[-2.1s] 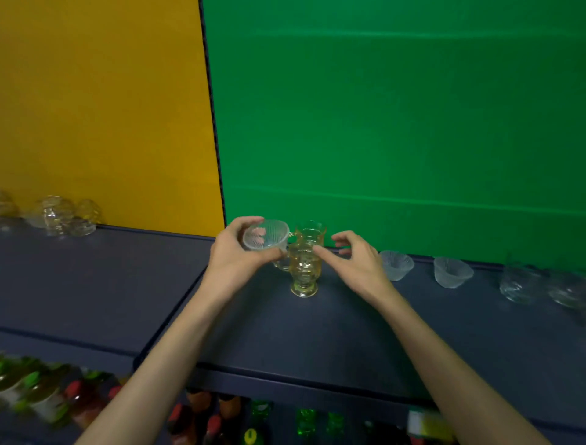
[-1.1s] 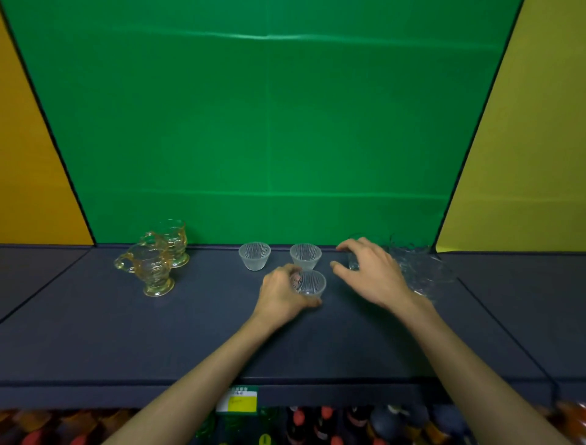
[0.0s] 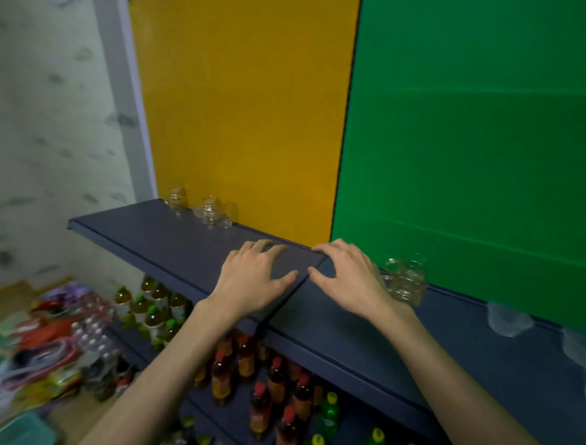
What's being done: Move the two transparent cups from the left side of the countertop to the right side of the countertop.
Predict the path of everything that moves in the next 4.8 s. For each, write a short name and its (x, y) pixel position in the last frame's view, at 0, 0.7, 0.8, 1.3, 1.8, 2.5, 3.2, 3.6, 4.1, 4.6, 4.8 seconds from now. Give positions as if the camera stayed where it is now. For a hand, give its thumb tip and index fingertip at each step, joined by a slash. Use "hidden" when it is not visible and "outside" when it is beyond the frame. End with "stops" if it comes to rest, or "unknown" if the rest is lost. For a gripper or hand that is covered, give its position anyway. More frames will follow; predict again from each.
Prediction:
amber footed glass mug: (178, 201) (178, 201) (178, 201) (178, 201) (178, 201) (180, 200) (184, 192) (173, 185) (171, 192) (186, 200) (193, 214)
clear glass tumbler: (228, 215) (228, 215) (228, 215) (228, 215) (228, 215) (228, 215) (231, 221) (230, 221) (229, 223) (221, 226) (223, 245)
left hand: (298, 270)/(286, 241) (133, 244)/(133, 222) (122, 242)/(123, 222) (128, 204)/(130, 190) (158, 190)/(156, 186) (176, 201)/(176, 188) (178, 190)/(178, 181) (165, 179)/(174, 182) (166, 188)/(173, 184) (171, 197)/(193, 192) (178, 215)/(201, 204)
right hand: (307, 264)/(311, 244) (166, 236)/(180, 221) (155, 234)/(167, 219) (164, 204)/(173, 193) (197, 204)/(206, 196) (210, 212)/(226, 201) (212, 217)/(223, 213) (207, 216)/(230, 205) (203, 216)/(231, 208) (195, 215)/(220, 210) (196, 228)/(225, 227)

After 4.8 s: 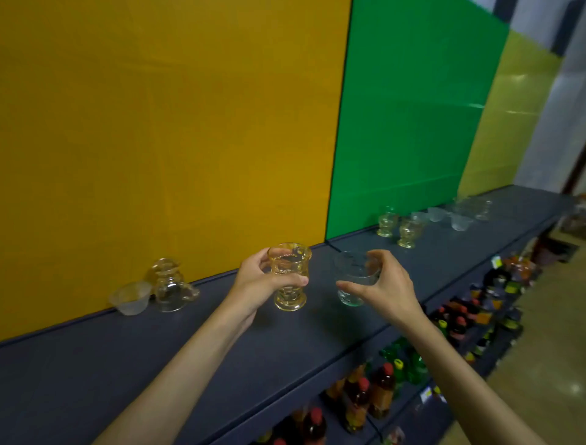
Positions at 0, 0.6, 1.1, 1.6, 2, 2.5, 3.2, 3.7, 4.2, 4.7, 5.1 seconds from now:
amber footed glass mug: (289, 276) (471, 279) (438, 257) (393, 243) (386, 242) (369, 232) stops
clear glass tumbler: (354, 278) (533, 294) (508, 272) (467, 236) (449, 228) (447, 217) (473, 204) (464, 218) hidden hidden hidden
left hand: (309, 285)/(292, 256) (507, 284)/(471, 260) (469, 252)/(440, 243) (416, 236)/(392, 232) (409, 235)/(380, 231) (391, 235)/(364, 229) (485, 200)/(461, 195) (485, 212)/(466, 204) (488, 210)/(467, 202) (471, 238)/(445, 226) (443, 298)/(406, 284)
right hand: (337, 281)/(366, 254) (531, 300)/(545, 271) (516, 278)/(520, 250) (475, 239)/(474, 216) (460, 231)/(456, 210) (465, 219)/(457, 199) (488, 203)/(482, 188) (477, 214)/(472, 201) (480, 205)/(469, 195) (464, 231)/(448, 223) (426, 278)/(405, 265)

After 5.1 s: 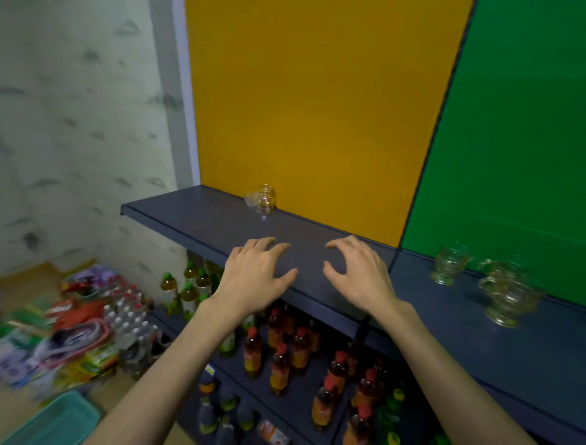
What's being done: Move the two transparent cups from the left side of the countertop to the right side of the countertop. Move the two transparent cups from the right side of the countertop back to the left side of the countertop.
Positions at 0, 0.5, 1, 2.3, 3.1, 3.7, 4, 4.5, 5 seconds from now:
amber footed glass mug: (266, 199) (266, 199) (266, 199) (267, 201) (263, 191) (272, 202) (292, 212) (355, 285) (420, 326)
small ribbed glass bowl: (252, 199) (252, 199) (252, 199) (241, 198) (236, 199) (247, 199) (268, 203) (313, 243) (360, 269)
left hand: (298, 266)/(289, 238) (227, 234)/(223, 215) (223, 201)/(221, 189) (241, 202)/(233, 195) (231, 202)/(233, 192) (240, 201)/(246, 190) (260, 206)/(267, 194) (305, 252)/(312, 232) (360, 282)/(359, 257)
right hand: (324, 260)/(326, 244) (257, 229)/(263, 216) (257, 204)/(265, 195) (247, 203)/(269, 205) (247, 197)/(261, 192) (260, 195)/(273, 193) (278, 199)/(294, 202) (332, 262)/(360, 268) (391, 297)/(441, 309)

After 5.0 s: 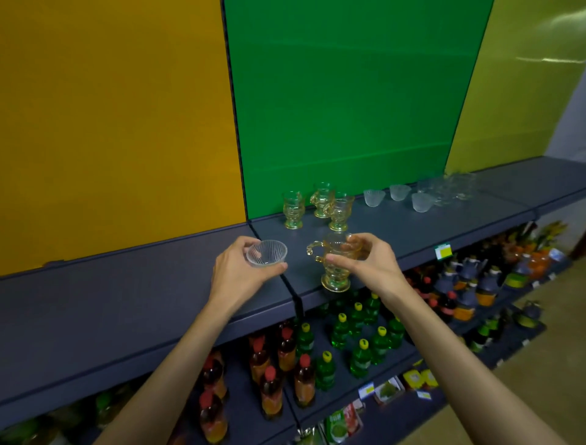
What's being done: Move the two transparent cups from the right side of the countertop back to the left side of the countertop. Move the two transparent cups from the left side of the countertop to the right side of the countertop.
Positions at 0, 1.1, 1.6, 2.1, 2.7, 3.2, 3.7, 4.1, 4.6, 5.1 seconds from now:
amber footed glass mug: (338, 263) (302, 223) (295, 225) stops
small ribbed glass bowl: (266, 255) (262, 201) (347, 168) (395, 191) (394, 205) stops
clear glass tumbler: (428, 187) (428, 187) (428, 187) (428, 187) (428, 187) (428, 187) (428, 187) (426, 182) (432, 168) (451, 165)
clear glass tumbler: hidden hidden (441, 182) (441, 182) (441, 182) (441, 182) (441, 182) (440, 178) (445, 168) (464, 163)
left hand: (287, 264)/(262, 245) (280, 203)/(253, 196) (365, 173)/(339, 162) (409, 195)/(386, 185) (411, 210)/(382, 199) (452, 170)/(429, 159) (455, 169)/(429, 160) (444, 174)/(420, 171) (453, 163)/(423, 153) (473, 157)/(442, 151)
right hand: (326, 256)/(344, 241) (298, 211)/(305, 189) (368, 182)/(364, 173) (420, 184)/(411, 177) (427, 186)/(417, 177) (447, 170)/(439, 162) (458, 167)/(455, 158) (447, 173)/(446, 165) (452, 163)/(450, 152) (472, 157)/(466, 143)

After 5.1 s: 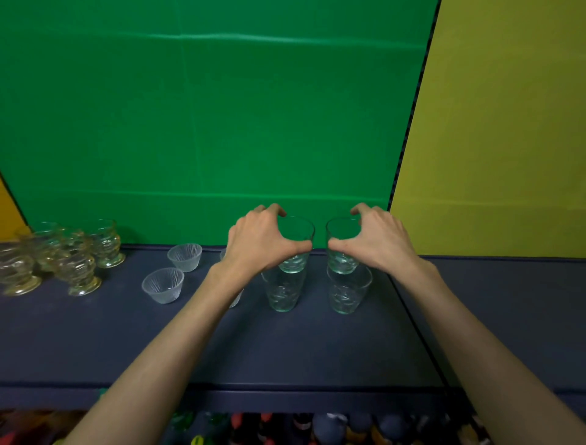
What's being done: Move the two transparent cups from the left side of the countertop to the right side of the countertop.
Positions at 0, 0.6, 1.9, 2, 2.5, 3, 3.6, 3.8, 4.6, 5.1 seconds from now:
small ribbed glass bowl: (233, 295) (233, 295) (233, 295) (233, 295) (233, 295) (233, 295) (233, 295) (233, 295) (233, 295) (208, 306)
small ribbed glass bowl: (185, 257) (185, 257) (185, 257) (185, 257) (185, 257) (185, 257) (188, 255) (180, 248) (162, 280) (156, 297)
small ribbed glass bowl: (224, 255) (224, 255) (224, 255) (224, 255) (224, 255) (224, 255) (227, 256) (223, 249) (218, 283) (206, 298)
small ribbed glass bowl: (163, 285) (163, 285) (163, 285) (163, 285) (163, 285) (163, 285) (163, 285) (163, 285) (163, 285) (156, 307)
clear glass tumbler: (284, 289) (284, 289) (293, 307) (304, 305) stops
clear glass tumbler: (294, 244) (289, 274) (293, 294) (298, 291) stops
clear glass tumbler: (343, 245) (346, 275) (351, 299) stops
clear glass tumbler: (348, 290) (348, 290) (348, 317) stops
left hand: (313, 242)/(284, 215) (308, 272)/(276, 244) (318, 325)/(269, 273) (306, 317)/(265, 268) (209, 280)/(197, 253) (186, 257)/(180, 232) (190, 261)/(181, 237) (184, 255)/(173, 231) (170, 288)/(158, 258) (164, 308)/(155, 278)
right hand: (327, 240)/(354, 209) (329, 272)/(356, 241) (332, 318)/(371, 265) (331, 302)/(364, 253) (242, 258)/(259, 225) (211, 258)/(239, 239) (214, 265)/(239, 256) (208, 259)/(238, 242) (196, 292)/(233, 267) (184, 317)/(216, 286)

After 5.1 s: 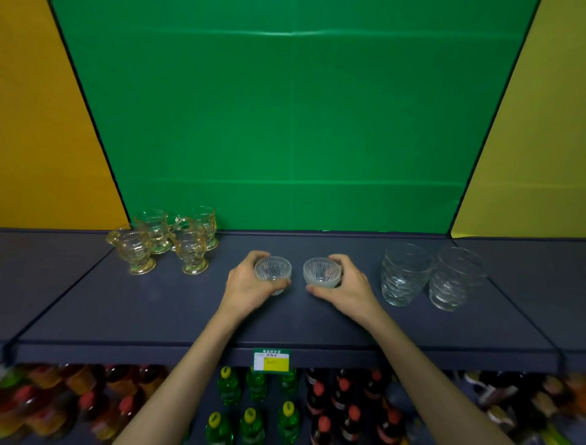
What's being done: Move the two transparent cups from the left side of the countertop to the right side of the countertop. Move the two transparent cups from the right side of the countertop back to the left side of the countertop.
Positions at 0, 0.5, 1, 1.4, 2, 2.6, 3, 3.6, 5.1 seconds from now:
amber footed glass mug: (191, 250) (191, 250) (191, 250) (191, 250) (191, 250) (193, 254) (192, 258) (189, 271) (198, 275)
amber footed glass mug: (136, 250) (136, 250) (136, 250) (136, 250) (136, 250) (136, 255) (144, 259) (144, 271) (151, 274)
small ribbed glass bowl: (322, 280) (314, 290) stops
small ribbed glass bowl: (273, 273) (267, 284) stops
small ribbed glass bowl: (322, 273) (314, 283) stops
small ribbed glass bowl: (274, 282) (267, 292) stops
left hand: (288, 281)/(269, 256) (282, 300)/(263, 276) (284, 310)/(255, 272) (226, 272)/(213, 255) (117, 250)/(106, 227) (131, 260)/(116, 241) (137, 265)/(130, 247) (126, 284)/(126, 259) (149, 232)/(155, 198)
right hand: (307, 289)/(326, 263) (302, 304)/(315, 280) (304, 298)/(327, 263) (279, 266)/(285, 238) (176, 256)/(210, 226) (171, 262)/(191, 245) (166, 269)/(186, 251) (158, 283)/(177, 264) (187, 218)/(205, 192)

